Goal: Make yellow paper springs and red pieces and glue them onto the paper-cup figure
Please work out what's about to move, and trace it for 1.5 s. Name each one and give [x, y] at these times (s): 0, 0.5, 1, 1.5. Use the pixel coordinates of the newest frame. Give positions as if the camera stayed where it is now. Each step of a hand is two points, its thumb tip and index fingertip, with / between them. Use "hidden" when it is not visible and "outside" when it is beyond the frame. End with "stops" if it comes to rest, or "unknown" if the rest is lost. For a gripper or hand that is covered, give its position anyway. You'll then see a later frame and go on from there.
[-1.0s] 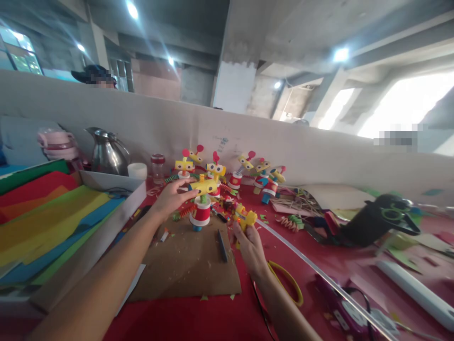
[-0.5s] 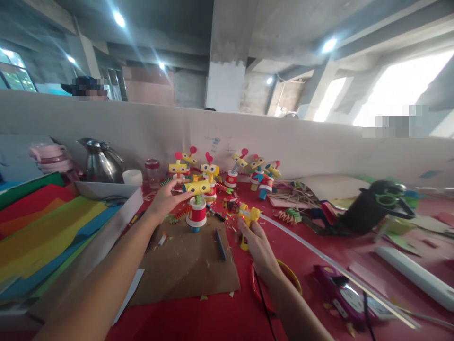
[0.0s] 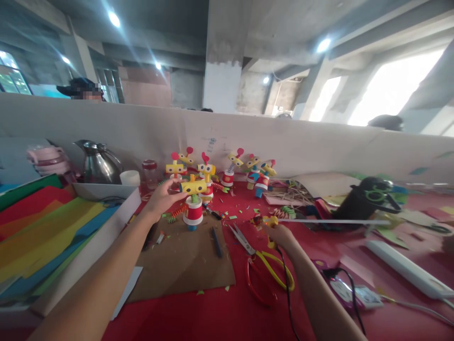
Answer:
yellow hot glue gun: [257, 225] [270, 233] stops
left hand: [188, 193]/[186, 183] [188, 195]/[186, 183] [186, 195]/[185, 183] [170, 225]/[166, 224]

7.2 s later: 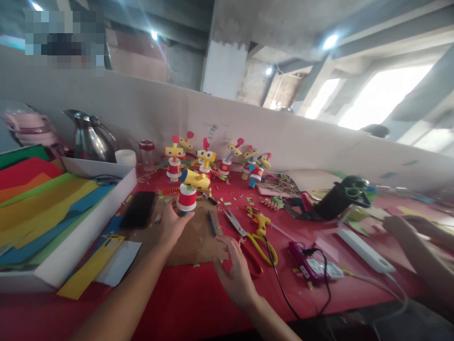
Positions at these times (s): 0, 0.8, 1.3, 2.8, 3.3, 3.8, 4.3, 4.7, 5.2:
red and yellow handled scissors: [245, 237] [245, 237] [245, 237] [245, 237] [245, 237] [245, 237] [243, 236] [251, 236] [215, 283]
red paper strip: hidden hidden hidden [65, 202] [193, 259] [182, 241] [183, 238] [181, 248] [181, 237]
left hand: [191, 212]/[178, 199] [152, 287]/[152, 284] [98, 265]/[97, 260] [26, 203]/[26, 199] [172, 255]/[169, 253] [172, 247]/[167, 246] [174, 245]/[170, 244] [174, 245]/[167, 236] [179, 241]/[169, 233]
right hand: [220, 257]/[215, 239] [248, 254]/[243, 242] [225, 254]/[220, 247] unknown

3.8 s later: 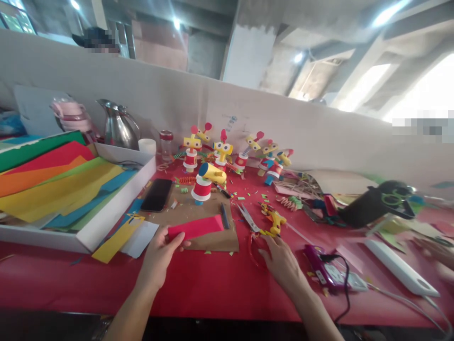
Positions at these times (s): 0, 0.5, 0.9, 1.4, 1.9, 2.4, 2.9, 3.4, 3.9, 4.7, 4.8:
red and yellow handled scissors: [256, 231] [256, 232] [265, 232] [227, 270] [218, 270] [222, 248] [222, 238] stops
red paper strip: [196, 228] [197, 226] [195, 234] [196, 224] [200, 223] [206, 229] stops
left hand: [187, 231]/[182, 230] [189, 231]/[185, 229] [189, 230]/[183, 222] [194, 227]/[185, 218] [193, 227]/[183, 220] [190, 231]/[184, 222] [205, 192]/[198, 175] [205, 184]/[203, 179] stops
right hand: [265, 248]/[261, 235] [265, 249]/[264, 236] [260, 240]/[257, 227] [236, 272]/[225, 298] [226, 272]/[218, 299] [221, 261]/[217, 248] [230, 230]/[229, 221] [215, 173]/[217, 163] [210, 172]/[209, 163] stops

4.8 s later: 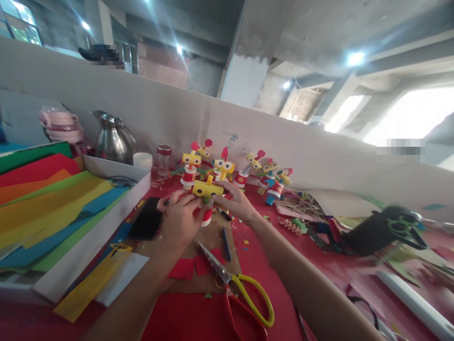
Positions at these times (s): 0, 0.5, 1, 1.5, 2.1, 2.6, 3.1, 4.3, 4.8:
left hand: [205, 206]/[204, 202] [205, 207]/[206, 202] [205, 207]/[208, 202] [186, 197]/[183, 193] [193, 199]/[195, 200] [202, 207]/[205, 208] [203, 207]/[205, 208] [198, 192]/[196, 192] [196, 191]/[194, 192]
right hand: [213, 196]/[210, 184] [214, 196]/[212, 182] [213, 198]/[210, 184] [214, 194]/[215, 177] [209, 191]/[211, 179] [210, 194]/[209, 184] [212, 192]/[209, 179] [242, 292]/[232, 276] [243, 302]/[233, 282]

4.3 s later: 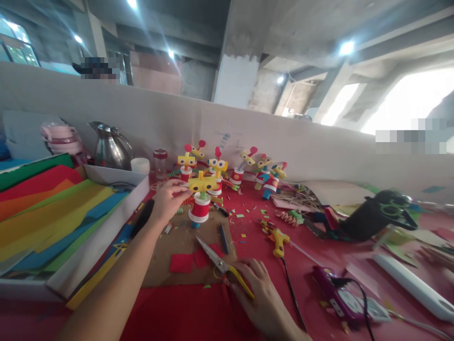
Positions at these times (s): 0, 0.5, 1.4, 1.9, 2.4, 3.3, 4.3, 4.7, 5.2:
red and yellow handled scissors: [224, 268] [224, 268] [224, 268] [224, 268] [224, 268] [239, 314] [228, 327] [224, 330] [222, 334]
small red paper piece: [182, 262] [182, 262] [182, 262] [178, 263] [192, 286] [188, 265] [196, 282] [191, 281] [187, 278]
left hand: [191, 191]/[190, 192] [189, 190]/[188, 192] [189, 193]/[188, 188] [184, 191]/[185, 185] [193, 278]/[192, 277] [189, 267]/[183, 266] [200, 277]/[193, 278] [195, 274]/[191, 273] [189, 273]/[184, 277]
right hand: [238, 280]/[228, 266] [239, 290]/[230, 272] [188, 275]/[184, 261] [188, 273]/[184, 261] [226, 287]/[221, 283] outside/[234, 317] outside/[222, 318] outside/[223, 323] outside/[220, 330]

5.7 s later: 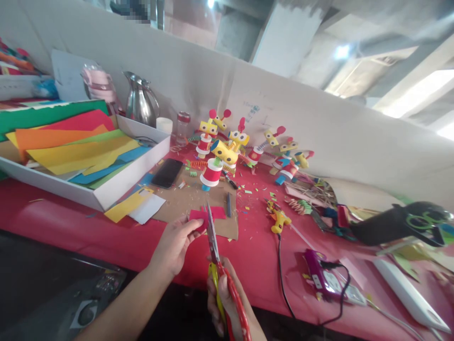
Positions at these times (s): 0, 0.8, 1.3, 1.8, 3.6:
right hand: [221, 273]/[211, 258] [224, 278]/[217, 262] [223, 283]/[215, 265] [224, 285]/[217, 259] [225, 289]/[217, 266]

